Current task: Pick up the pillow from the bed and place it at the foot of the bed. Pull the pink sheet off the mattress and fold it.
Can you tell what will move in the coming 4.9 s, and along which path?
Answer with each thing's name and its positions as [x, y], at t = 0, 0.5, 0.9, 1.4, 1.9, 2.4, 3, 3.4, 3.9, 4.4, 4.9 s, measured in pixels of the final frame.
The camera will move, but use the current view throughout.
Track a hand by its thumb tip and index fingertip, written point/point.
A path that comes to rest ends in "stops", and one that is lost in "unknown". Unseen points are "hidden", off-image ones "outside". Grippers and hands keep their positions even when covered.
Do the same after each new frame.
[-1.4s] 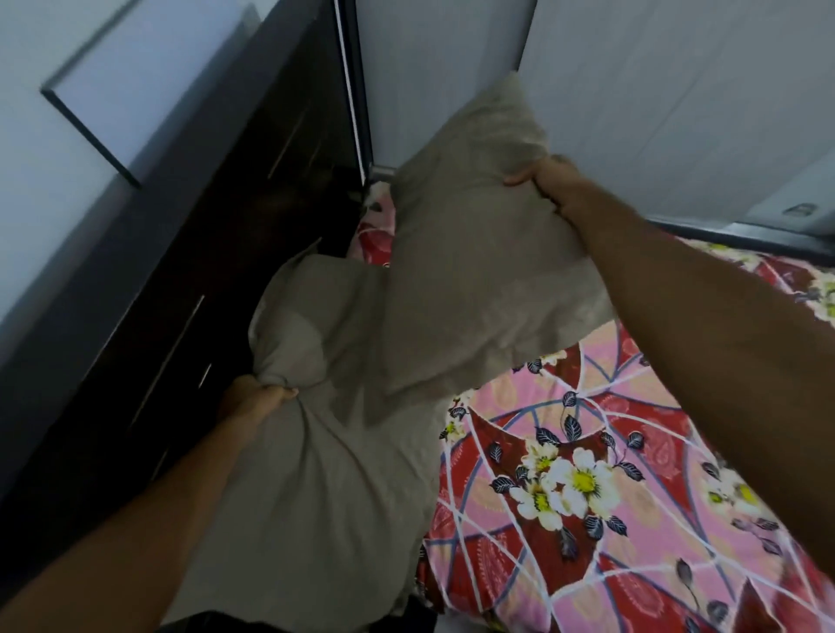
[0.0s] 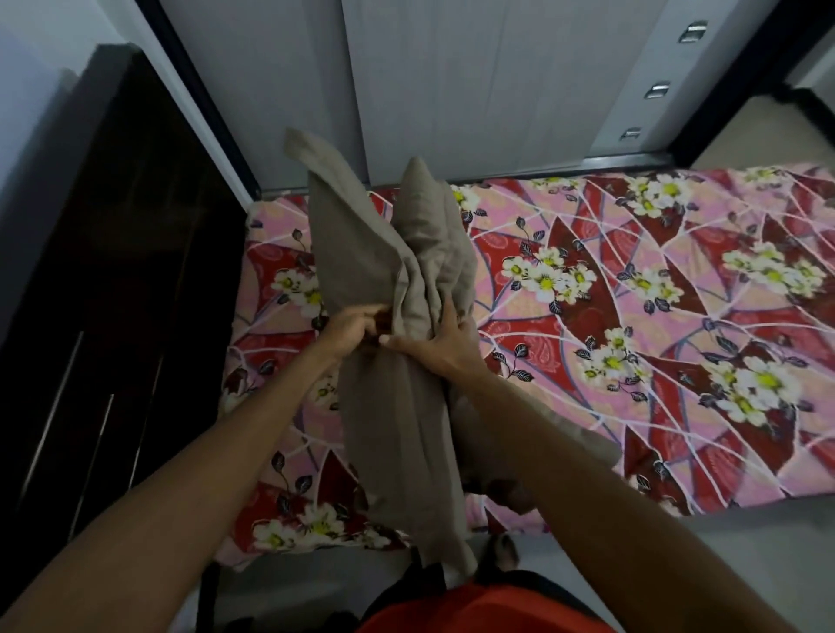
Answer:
grey-brown pillow: [385, 359] [416, 322] [447, 320] [634, 308] outside outside outside outside outside outside hidden
grey-brown pillow: [450, 313] [473, 330] [500, 338] [591, 286] outside outside [812, 224] [812, 224] [812, 224] hidden hidden
left hand: [375, 330]/[400, 311] [413, 281]/[481, 261] [445, 284]/[462, 281] [538, 233]/[544, 222] outside outside outside outside outside [647, 573]/[637, 562] outside
right hand: [382, 336]/[448, 292] [425, 322]/[461, 320] [446, 347]/[508, 335] [593, 287]/[608, 287] outside outside outside outside outside [684, 514]/[673, 513] [459, 576]/[457, 574]

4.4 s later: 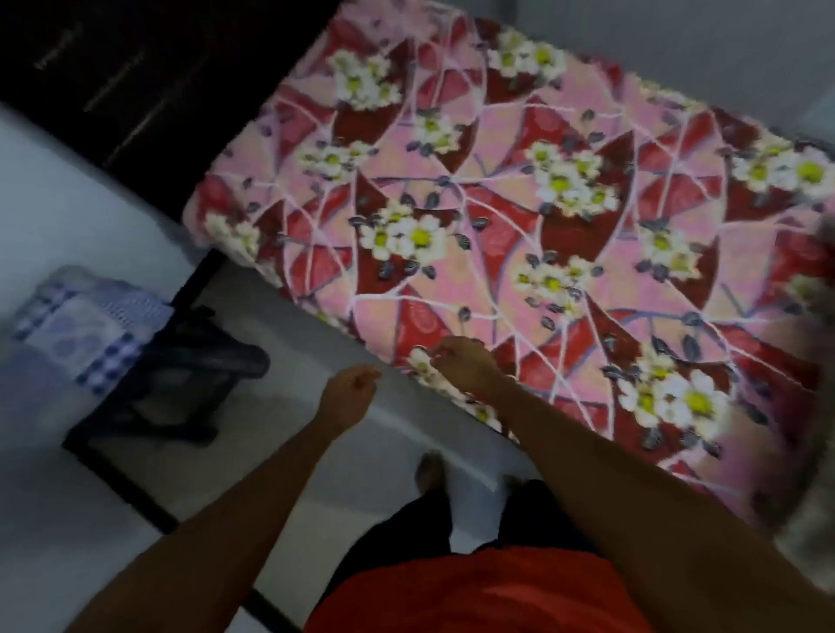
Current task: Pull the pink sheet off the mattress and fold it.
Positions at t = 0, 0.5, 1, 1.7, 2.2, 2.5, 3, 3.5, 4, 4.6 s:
pink floral bedsheet: [548, 235] [548, 235] [548, 235] [341, 146] [356, 143] [357, 160] [343, 156] [329, 133] [369, 157] [384, 162]
left hand: [374, 383]/[380, 379] [206, 331]/[212, 328] [158, 227]/[164, 231] [165, 202]/[162, 208] [161, 207]/[150, 206] [166, 222]/[168, 232] [154, 221]/[165, 230] [204, 144]/[211, 156] [183, 192]/[174, 194] [257, 207]/[255, 209]
right hand: [432, 362]/[430, 362] [250, 295]/[254, 299] [191, 206]/[197, 213] [207, 197]/[211, 191] [212, 197]/[215, 187] [215, 210]/[222, 200] [213, 205]/[219, 201] [216, 146]/[222, 160] [235, 186]/[241, 184] [265, 170]/[269, 170]

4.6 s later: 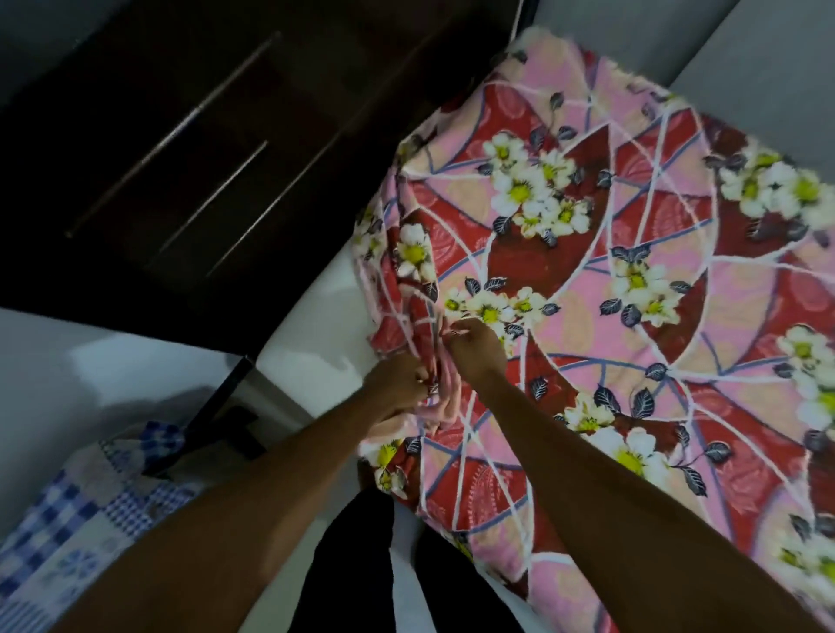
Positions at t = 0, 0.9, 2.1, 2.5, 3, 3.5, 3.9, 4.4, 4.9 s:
pink floral bedsheet: [639, 359] [613, 251] [608, 246] [624, 285] [633, 326] [627, 361] [644, 371] stops
left hand: [427, 389]/[424, 391] [548, 86]/[549, 68] [586, 32]/[575, 49] [578, 133]/[565, 144] [580, 100]/[573, 116] [533, 169]/[545, 154] [537, 300]/[533, 304] [788, 617]/[782, 618] outside
right hand: [449, 337]/[449, 329] [572, 127]/[598, 125] [612, 67]/[608, 87] [620, 106]/[628, 97] [551, 115]/[579, 100] [561, 198]/[578, 186] [600, 407]/[606, 402] outside outside

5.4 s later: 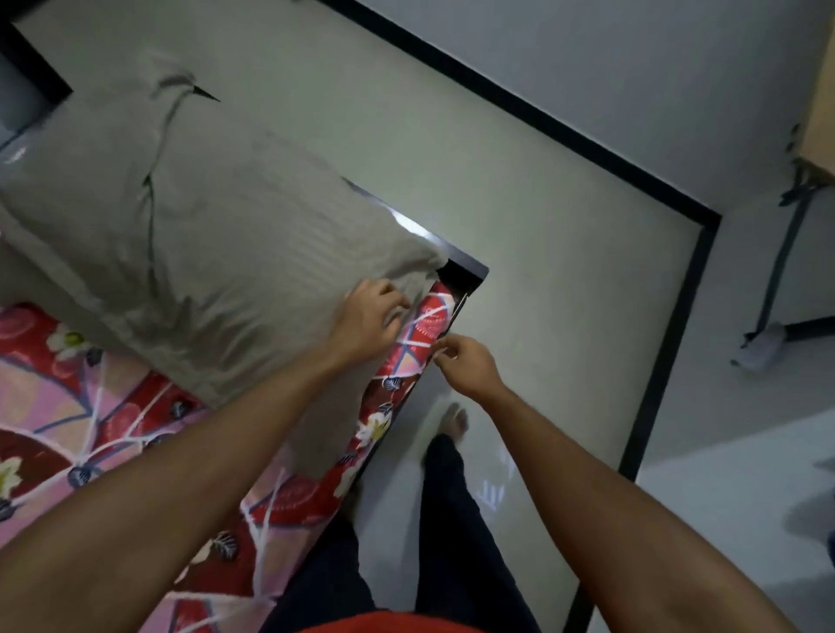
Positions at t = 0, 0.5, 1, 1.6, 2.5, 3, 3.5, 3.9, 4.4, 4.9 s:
pink floral bedsheet: [117, 457] [357, 422] [354, 429] [311, 493] [342, 463] stops
left hand: [396, 317]/[400, 312] [454, 243]/[448, 243] [449, 281]/[441, 281] [433, 324]/[420, 317] [467, 274]/[469, 272] [426, 177]/[428, 176] [423, 116]/[425, 116] [311, 75]/[315, 68] [150, 23]/[152, 27] [96, 61]/[75, 84]
right hand: [436, 359]/[431, 355] [469, 290]/[460, 285] [449, 291]/[438, 292] [427, 332]/[417, 339] [471, 301]/[466, 302] [485, 175]/[481, 178] [458, 56]/[453, 62] [333, 22]/[332, 30] outside [109, 30]/[96, 47]

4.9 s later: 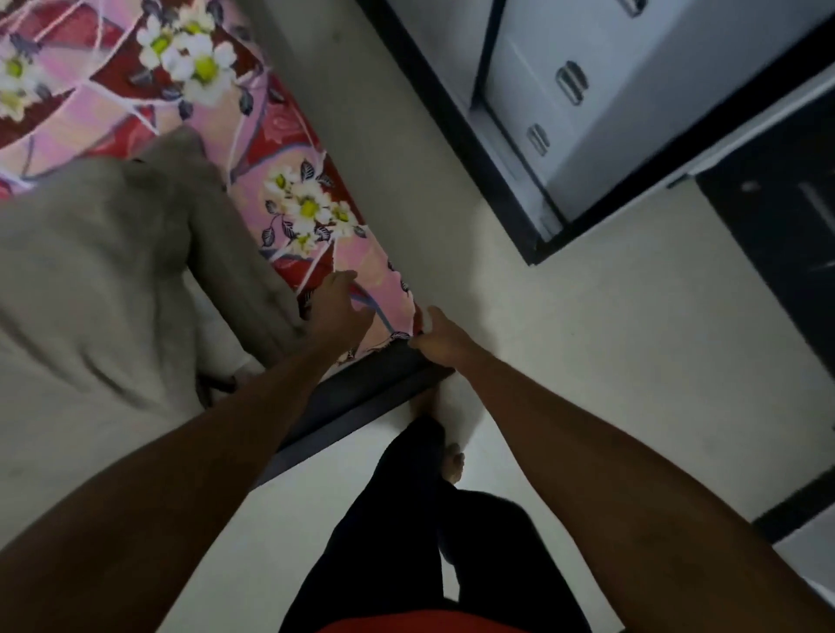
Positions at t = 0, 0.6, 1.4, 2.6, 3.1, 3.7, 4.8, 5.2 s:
pink floral bedsheet: [170, 91] [153, 128] [97, 79] [97, 197] [97, 197] outside outside outside
left hand: [369, 309]/[352, 276] [383, 304]/[351, 273] [296, 255]/[288, 243] outside outside outside [72, 66]/[88, 88] outside
right hand: [414, 338]/[426, 311] [360, 260]/[356, 268] [386, 227]/[394, 236] outside outside outside [132, 63]/[137, 67] outside

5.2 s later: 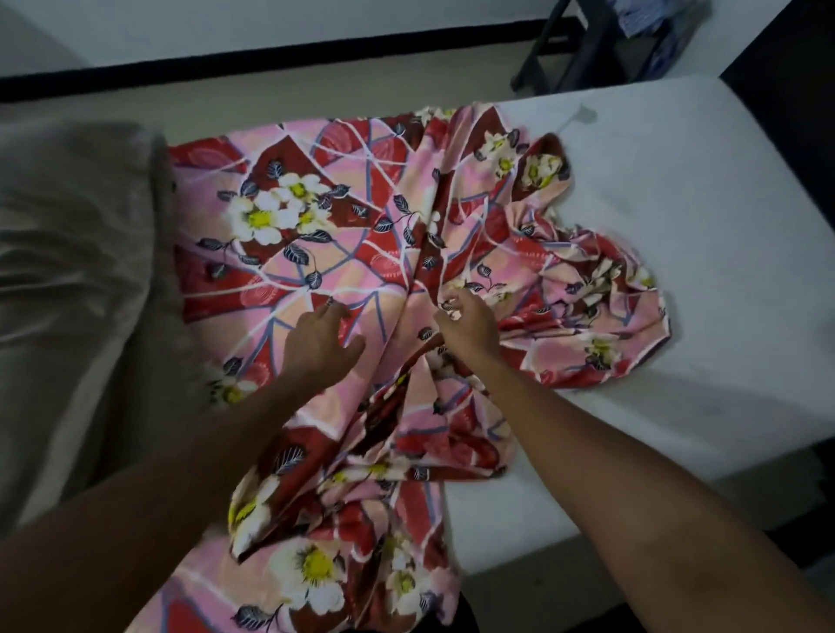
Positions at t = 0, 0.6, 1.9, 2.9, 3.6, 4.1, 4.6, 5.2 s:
grey-brown pillow: [65, 307] [65, 307] [65, 307] [65, 307] outside [13, 362] [51, 384] [51, 384]
grey-brown pillow: [157, 378] [157, 378] [157, 378] [157, 378] [83, 458] [93, 571] [175, 474] [175, 474]
pink floral bedsheet: [391, 326] [415, 285] [401, 318] [401, 318] [359, 340] [368, 345] [379, 350] [341, 302]
left hand: [363, 340]/[345, 320] [413, 232]/[402, 229] outside outside [94, 573]/[106, 572] unknown
right hand: [434, 308]/[444, 302] [430, 208]/[465, 180] [197, 327]/[220, 309] [45, 445]/[163, 364] outside outside/[24, 515] [194, 413]/[201, 408] [197, 256]/[194, 244]

